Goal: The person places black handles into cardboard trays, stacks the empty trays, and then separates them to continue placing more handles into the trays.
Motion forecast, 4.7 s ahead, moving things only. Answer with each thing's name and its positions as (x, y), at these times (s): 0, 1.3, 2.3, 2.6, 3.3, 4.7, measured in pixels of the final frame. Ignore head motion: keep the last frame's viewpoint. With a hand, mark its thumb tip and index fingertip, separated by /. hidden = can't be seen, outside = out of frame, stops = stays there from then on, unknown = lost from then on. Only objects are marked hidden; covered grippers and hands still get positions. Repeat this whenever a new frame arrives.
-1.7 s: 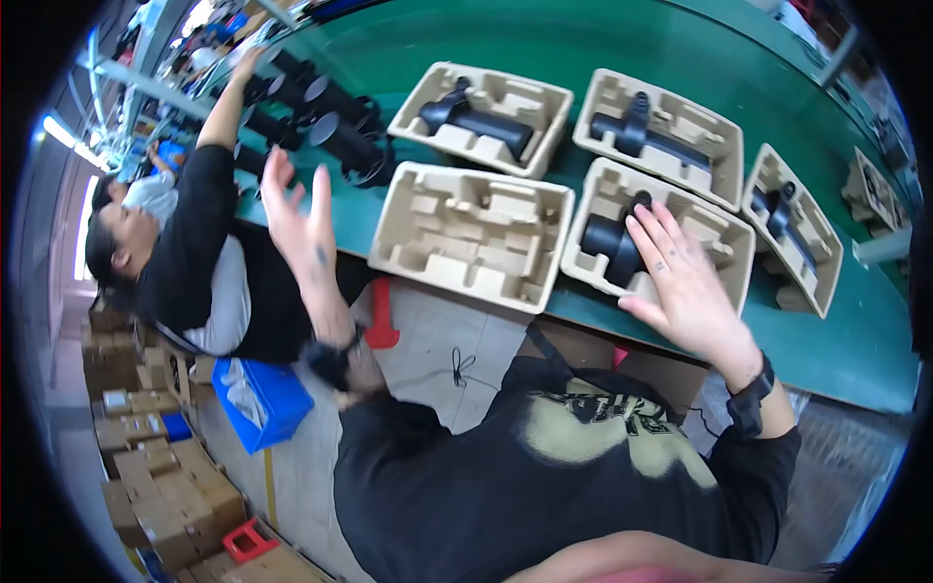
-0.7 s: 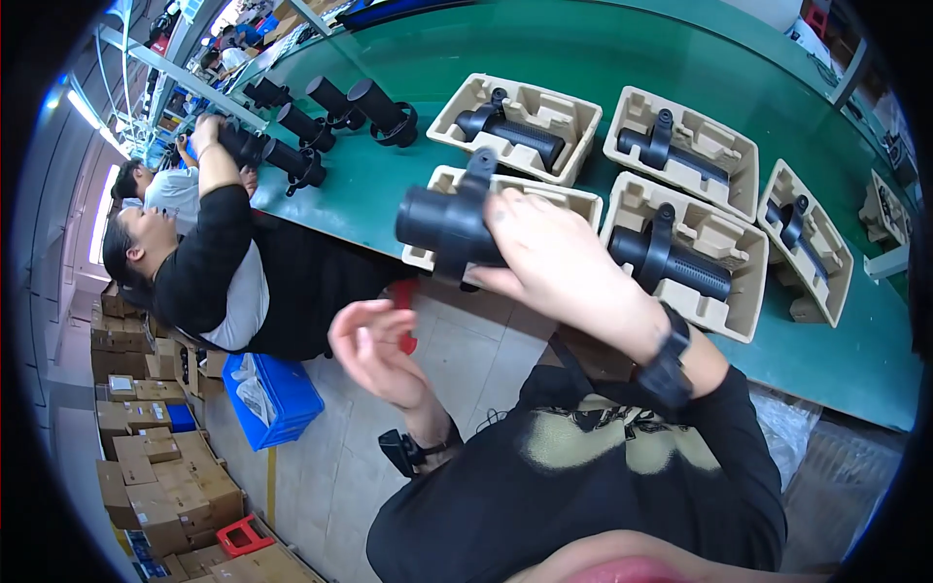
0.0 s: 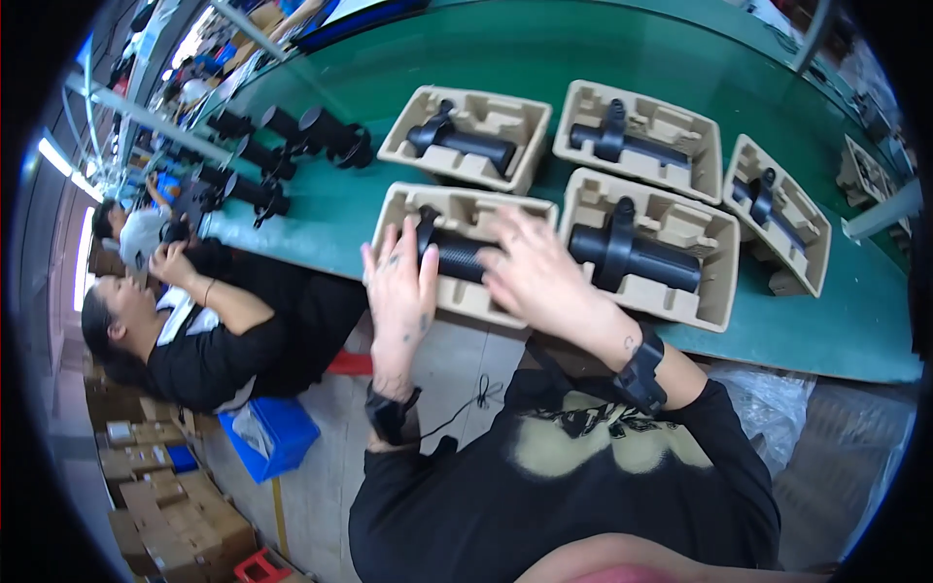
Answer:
molded cardboard tray: (464, 255) (464, 255) (464, 255) (464, 255) (506, 204) (541, 54)
molded cardboard tray: (649, 248) (649, 248) (649, 248) (649, 248) (674, 237) (700, 100)
molded cardboard tray: (466, 137) (506, 91) (675, 79) (783, 135) stops
molded cardboard tray: (639, 138) (682, 131) (839, 146) stops
molded cardboard tray: (777, 214) (806, 187) (873, 176) stops
black handle: (455, 255) (449, 253) (449, 253) (449, 253) (492, 208) hidden
black handle: (634, 252) (634, 252) (634, 252) (634, 252) (663, 243) (701, 93)
black handle: (461, 141) hidden (662, 64) (777, 121) stops
black handle: (627, 141) (667, 137) (837, 143) stops
black handle: (768, 208) (795, 196) (874, 174) stops
left hand: (433, 255)/(408, 220) (575, 96)/(568, 85) (712, 100)/(698, 88) (554, 103)/(510, 129) (604, 201)/(585, 189) (572, 40)/(564, 36)
right hand: (486, 291)/(473, 256) (701, 174)/(718, 164) (801, 206)/(800, 198) (819, 202)/(809, 201) (742, 258)/(752, 197) (868, 431)/(867, 421)

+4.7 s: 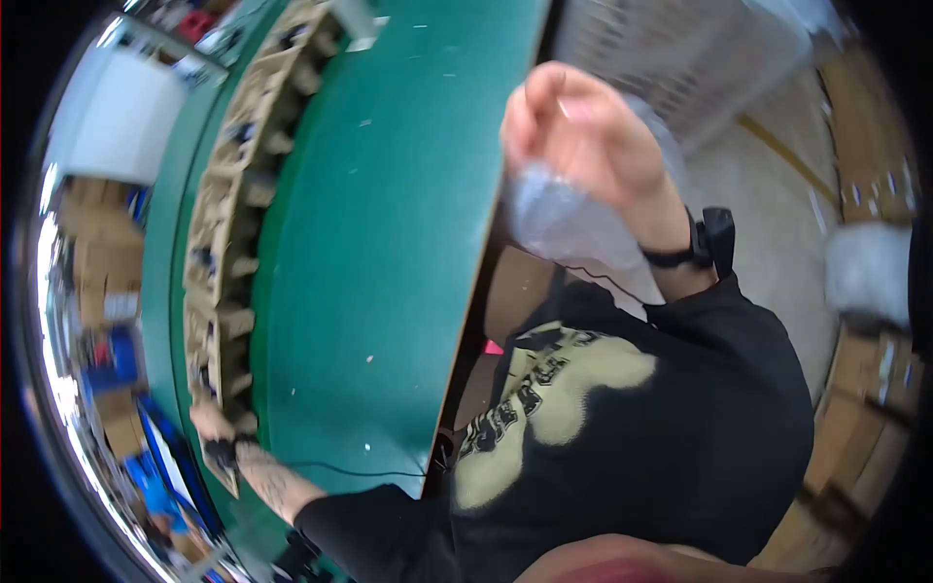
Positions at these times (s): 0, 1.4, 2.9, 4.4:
stack of cardboard trays: hidden (573, 205) (872, 282) (345, 191)
left hand: (201, 398)/(199, 399) (575, 255)/(583, 231) (763, 213)/(857, 208) (287, 352)/(257, 349)
right hand: (595, 107)/(572, 110) (558, 203)/(555, 200) (885, 319)/(891, 290) outside

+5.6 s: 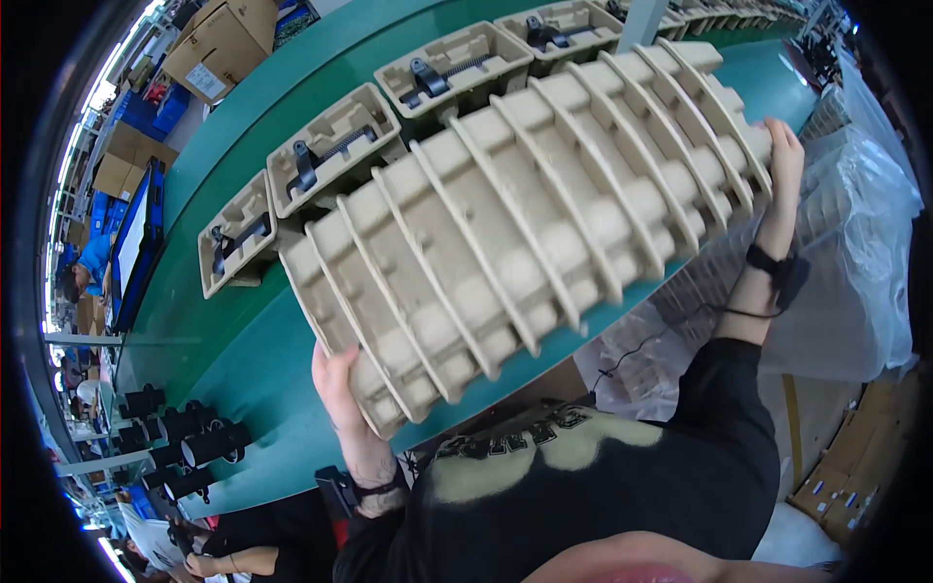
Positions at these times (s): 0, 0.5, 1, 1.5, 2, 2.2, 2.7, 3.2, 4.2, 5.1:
stack of cardboard trays: (525, 226) (534, 214) (521, 238) (516, 243) (532, 239) (523, 243) (481, 277) (491, 263) stops
molded cardboard tray: hidden hidden hidden hidden hidden hidden hidden (392, 301) (359, 353) (361, 326)
molded cardboard tray: hidden hidden hidden hidden hidden hidden hidden (327, 359) (287, 391) (278, 384)
molded cardboard tray: hidden hidden hidden hidden hidden hidden hidden (357, 336) (325, 371) (294, 360)
left hand: (354, 326)/(347, 291) (364, 314)/(346, 287) (342, 337)/(333, 307) (342, 338)/(332, 300) (370, 336)/(354, 301) (362, 324)/(360, 290) (362, 377)/(342, 328) (328, 343)/(321, 306) (343, 470)/(294, 429) (275, 498)/(257, 478)
right hand: (765, 133)/(756, 134) (762, 127)/(756, 130) (752, 120)/(746, 122) (766, 131)/(758, 141) (765, 118)/(764, 125) (783, 115)/(768, 99) (487, 298)/(459, 274) (405, 332)/(397, 296) (391, 325)/(414, 337) (367, 290)/(394, 296)

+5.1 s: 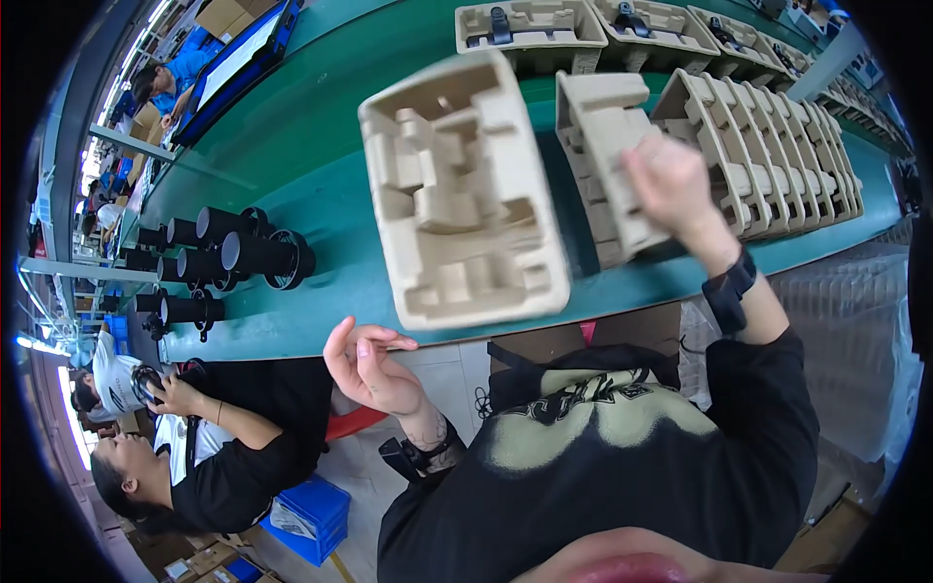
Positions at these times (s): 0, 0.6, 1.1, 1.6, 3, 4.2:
molded cardboard tray: (612, 168) (619, 143) (600, 183) (619, 209) stops
molded cardboard tray: (459, 197) (444, 137) (409, 182) (346, 217) (372, 149) (342, 172)
molded cardboard tray: (503, 175) (444, 197) (457, 194) (476, 189) (454, 128) (415, 144)
left hand: (362, 348)/(347, 313) (514, 268)/(509, 207) (442, 243)/(444, 212) (349, 290)/(310, 261) (327, 372)/(303, 357) (356, 337)/(341, 317)
right hand: (657, 134)/(665, 153) (677, 124)/(667, 150) (629, 219)/(624, 209) (548, 276)/(580, 84) (536, 91)/(514, 37) (462, 166)/(455, 114)

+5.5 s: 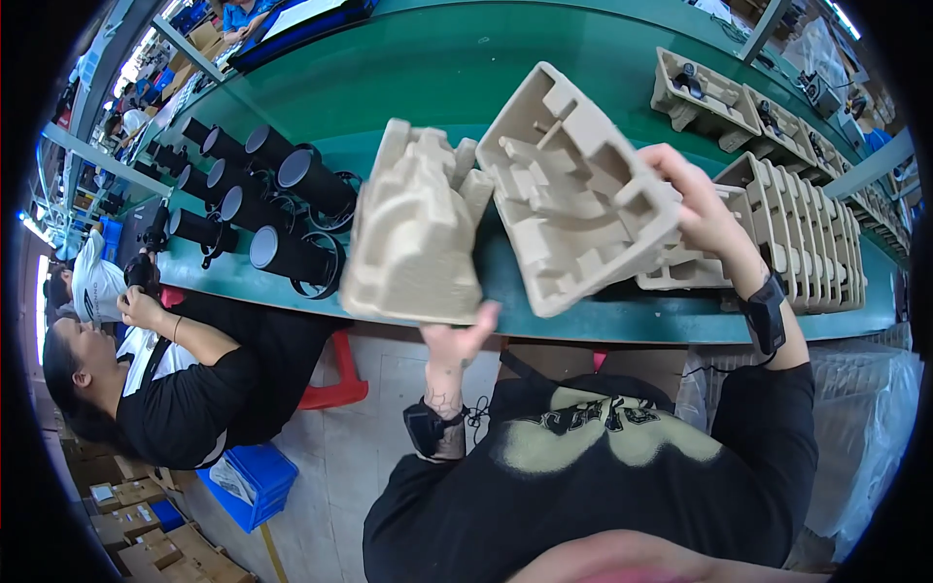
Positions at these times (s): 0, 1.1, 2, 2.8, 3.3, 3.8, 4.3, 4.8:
molded cardboard tray: (415, 226) (453, 171) (483, 152) (462, 158) stops
molded cardboard tray: (576, 189) (586, 245) (448, 372) (499, 278) stops
black handle: (296, 258) (296, 258) (296, 258) (296, 258) (248, 306) (413, 158) (430, 155) (446, 172)
left hand: (470, 305)/(445, 269) (481, 315)/(453, 246) (367, 349)/(362, 320) (377, 235)/(345, 203) (186, 341)/(170, 312) (506, 154)/(515, 101) (412, 136)/(402, 109) (415, 136)/(411, 126)
right hand: (642, 206)/(637, 167) (583, 338)/(615, 290) (454, 260)/(438, 206) (600, 302)/(571, 263) (705, 321)/(692, 309) (672, 339)/(662, 331) (671, 330)/(662, 324) (666, 328)/(658, 320)

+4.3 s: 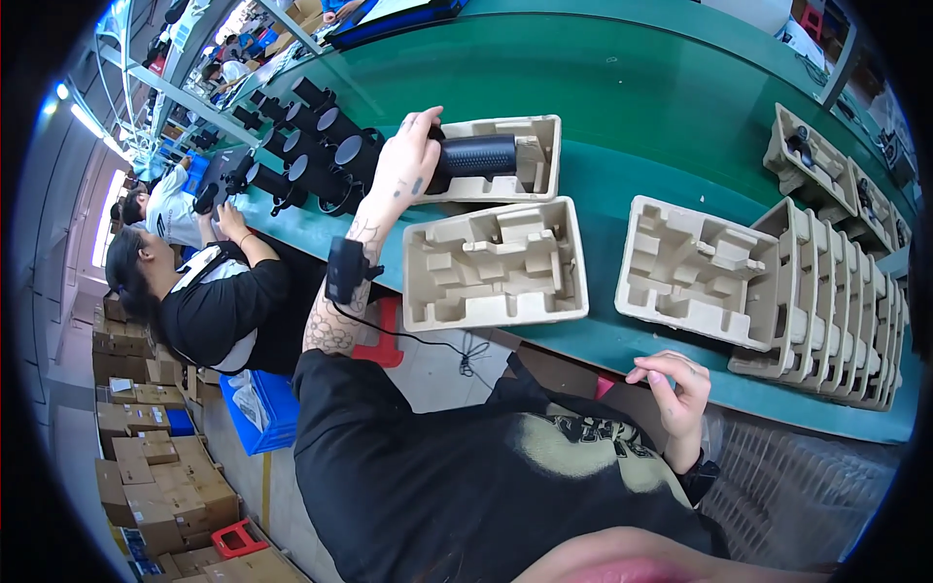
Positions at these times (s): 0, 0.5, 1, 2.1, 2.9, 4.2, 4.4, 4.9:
molded cardboard tray: (697, 273) (697, 273) (697, 273) (697, 273) (697, 273) (673, 202) (690, 233) (667, 307)
molded cardboard tray: (488, 160) (488, 160) (488, 160) (488, 160) (488, 160) (454, 160) (413, 175) (375, 207)
black handle: (464, 157) (481, 174) (481, 174) (481, 174) (481, 174) (453, 165) (413, 182) (372, 214)
black handle: (362, 157) (362, 157) (362, 169) (483, 296) stops
black handle: (319, 179) (319, 179) (319, 179) (319, 179) (390, 205) (656, 210) (680, 239) (662, 315)
left hand: (443, 139)/(440, 114) (447, 139)/(449, 130) (364, 151)/(327, 143) (472, 289)/(484, 249) (506, 171)/(472, 77) (460, 181)/(469, 167) (419, 201)/(426, 189) (372, 223)/(368, 227)
right hand: (651, 371)/(640, 361) (648, 368)/(639, 357) (651, 357)/(642, 347) (666, 359)/(656, 346) (694, 360)/(687, 346) (647, 251)/(640, 221) (674, 294)/(662, 269) (586, 360)/(595, 310)

